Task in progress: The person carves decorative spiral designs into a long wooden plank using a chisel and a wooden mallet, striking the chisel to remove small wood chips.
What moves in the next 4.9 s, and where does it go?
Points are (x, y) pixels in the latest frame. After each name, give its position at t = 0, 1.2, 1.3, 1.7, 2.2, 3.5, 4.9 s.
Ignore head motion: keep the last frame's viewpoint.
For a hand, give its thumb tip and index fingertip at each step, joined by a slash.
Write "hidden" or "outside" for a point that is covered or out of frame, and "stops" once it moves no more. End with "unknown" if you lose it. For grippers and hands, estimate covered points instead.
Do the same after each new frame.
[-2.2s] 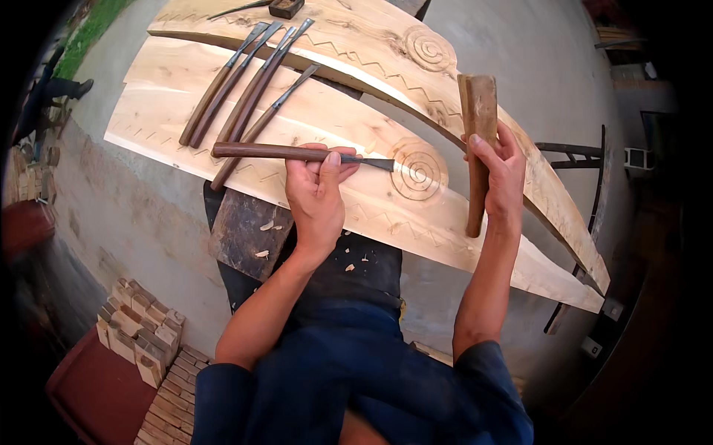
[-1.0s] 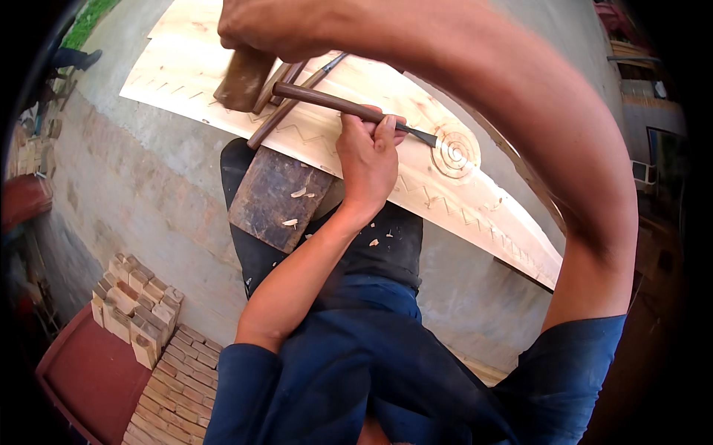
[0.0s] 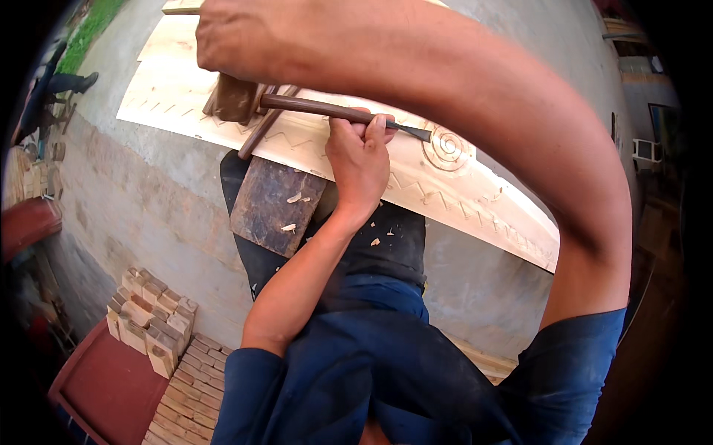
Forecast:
long chisel with dark wooden handle: (345, 113) (341, 109) (339, 108) (346, 93) (352, 94) (351, 95) (336, 149)
wooden club mallet: (239, 80) (263, 46) (262, 47) (224, 8) (240, 11) (229, 9) (381, 35)
left hand: (378, 113)/(367, 113) (368, 107)/(361, 104) (369, 106)/(362, 103) (377, 98)/(369, 94) (383, 100)/(374, 97) (377, 99)/(370, 95) (365, 142)/(354, 138)
right hand: (250, 60)/(253, 53) (264, 47)/(253, 41) (260, 46)/(249, 40) outside (242, 6)/(247, 6) (252, 21)/(249, 15) (387, 57)/(379, 31)

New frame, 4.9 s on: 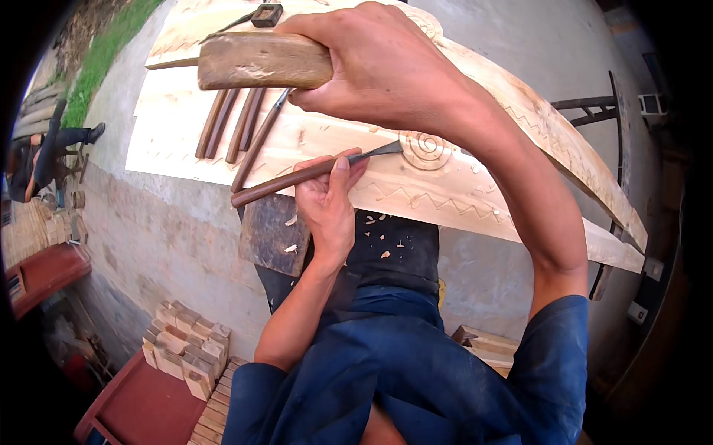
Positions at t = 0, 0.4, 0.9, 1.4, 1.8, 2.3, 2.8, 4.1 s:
long chisel with dark wooden handle: (316, 170) (319, 166) (323, 161) (327, 156) (321, 117) (393, 118) (424, 256) (505, 205)
wooden club mallet: (306, 61) (225, 127) (225, 118) (222, 125) (499, 137) (499, 229) (509, 244) (528, 280)
left hand: (341, 158)/(332, 156) (340, 158)/(336, 156) (353, 151)/(350, 152) (350, 145)/(351, 143) (342, 136)/(338, 139) (394, 122)/(387, 119) (420, 256)/(430, 235) (515, 225)/(523, 207)
right hand: (315, 81)/(306, 56) (223, 151)/(219, 149) (235, 128)/(230, 131) (237, 121)/(225, 102) (475, 131)/(485, 118) (487, 220)/(493, 216) (520, 226)/(511, 217) (545, 266)/(538, 259)

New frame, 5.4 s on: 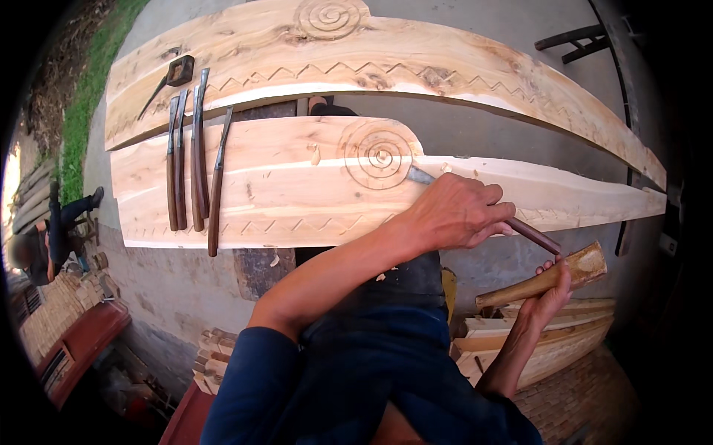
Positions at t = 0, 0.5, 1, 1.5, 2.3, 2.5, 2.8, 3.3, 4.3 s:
long chisel with dark wooden handle: (486, 209) (485, 208) (480, 205) (480, 204) (479, 208) (493, 210) (493, 194) (494, 190) (486, 177)
wooden club mallet: (548, 278) (543, 276) (541, 273) (533, 268) (538, 263) (533, 264) (532, 265) (535, 263) (561, 231)
left hand: (505, 234)/(500, 216) (502, 231)/(496, 216) (502, 230)/(490, 216) (501, 229)/(487, 214) (505, 228)/(508, 205) (514, 235)/(516, 210) (518, 216)/(514, 195) (519, 209)/(512, 189) (514, 192)/(502, 180)
right hand: (566, 261)/(564, 254) (542, 262)/(550, 258) (536, 259)/(543, 255) (529, 258)/(538, 255) (531, 251)/(541, 247) (527, 251)/(535, 248) (524, 252)/(532, 249) (527, 251)/(535, 248) (552, 223)/(562, 212)

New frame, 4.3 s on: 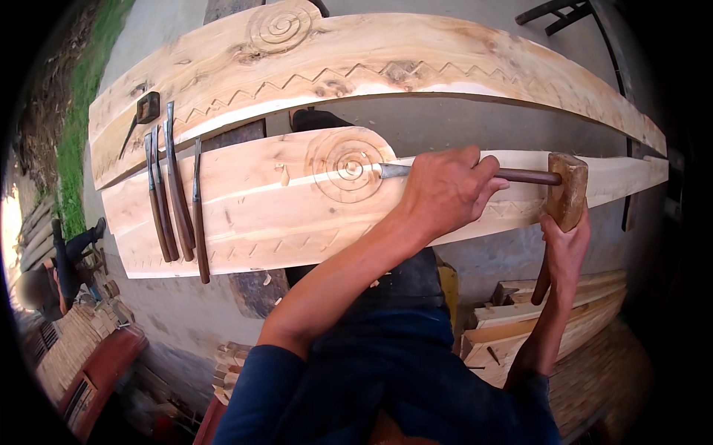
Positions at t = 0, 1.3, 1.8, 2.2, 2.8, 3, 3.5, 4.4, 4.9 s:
long chisel with dark wooden handle: (470, 172) (470, 162) (383, 202) (372, 164) (417, 257) (445, 252) (444, 244) (455, 233) (456, 225)
wooden club mallet: (560, 218) (567, 200) (537, 235) (532, 229) (506, 266) (503, 282) (509, 280) (514, 297) (527, 308)
left hand: (503, 185)/(488, 174) (498, 172)/(487, 159) (399, 197)/(380, 185) (374, 165)/(360, 169) (451, 243)/(414, 254) (474, 252)/(442, 253) (471, 242)/(443, 244) (477, 231)/(458, 234) (464, 228)/(463, 225)
right hand: (549, 211)/(560, 197) (545, 198)/(556, 181) (525, 225)/(533, 221) (519, 219)/(529, 216) (523, 250)/(512, 235) (521, 268)/(507, 251) (522, 268)/(515, 249) (505, 289)/(521, 282) (522, 295)/(536, 288)

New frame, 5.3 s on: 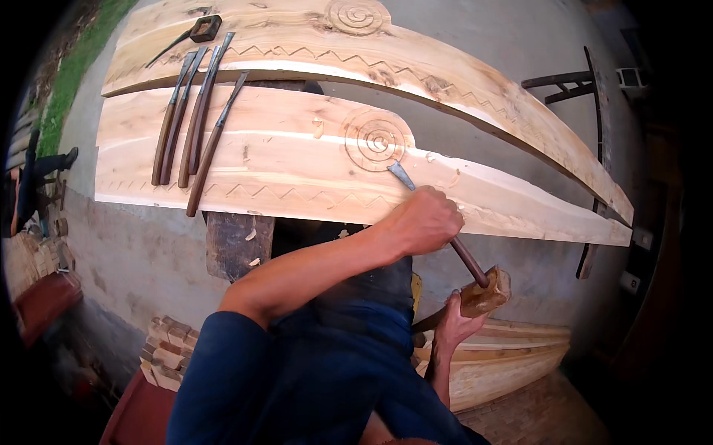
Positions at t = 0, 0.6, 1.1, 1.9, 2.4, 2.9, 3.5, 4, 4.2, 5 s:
long chisel with dark wooden handle: (440, 224) (442, 230) (396, 254) (348, 247) (351, 241) (347, 235) (345, 232) (344, 230) stops
wooden club mallet: (471, 299) (485, 304) (477, 284) (393, 298) (367, 359) (381, 341) (375, 348) (363, 369) (373, 359) (377, 346)
left hand: (447, 226)/(446, 224) (456, 232)/(444, 230) (416, 268)/(398, 249) (363, 234)/(361, 229) (364, 228)/(359, 221) (365, 219)/(360, 214) (364, 220)/(360, 213) (361, 216)/(359, 212) (362, 215)/(360, 212) (364, 210)/(367, 206)
right hand: (468, 294)/(483, 291) (473, 297)/(494, 292) (465, 279)/(475, 270) (376, 323)/(403, 275) (332, 373)/(293, 378) (343, 344)/(305, 329) (332, 351)/(295, 335) (324, 374)/(284, 369) (331, 357)/(292, 343) (337, 338)/(304, 322)

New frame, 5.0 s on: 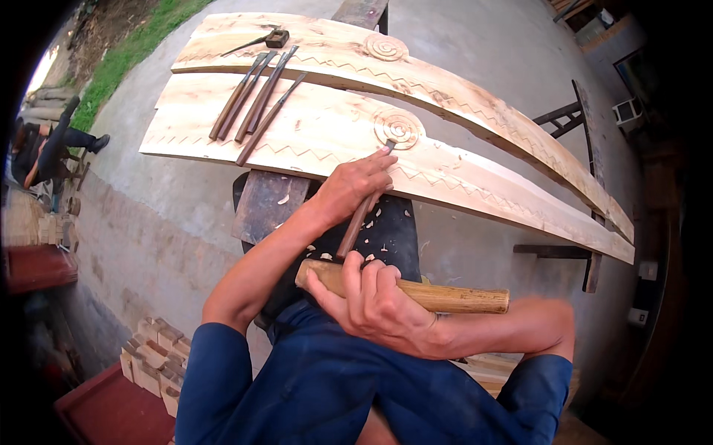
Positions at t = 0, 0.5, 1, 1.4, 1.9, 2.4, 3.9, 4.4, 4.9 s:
long chisel with dark wooden handle: (367, 199) (337, 200) (336, 198) (335, 195) (334, 194) (340, 193) (330, 165) (361, 157) (370, 100)
wooden club mallet: (394, 291) (377, 281) (361, 271) (331, 288) (336, 265) (312, 303) (399, 262) (395, 266) (390, 262)
left hand: (383, 186)/(385, 181) (364, 185)/(366, 180) (361, 189)/(367, 183) (356, 189)/(361, 182) (357, 186)/(361, 178) (360, 182)/(364, 179) (375, 146)/(379, 137) (356, 157)/(371, 140) (365, 99)/(368, 93)
right hand: (354, 283)/(325, 259) (340, 290)/(300, 270) (315, 284)/(276, 264) (265, 294)/(227, 272) (281, 249)/(278, 229) (279, 246)/(288, 239) (362, 264)/(331, 241) (388, 285)/(400, 250) (384, 278)/(396, 246)

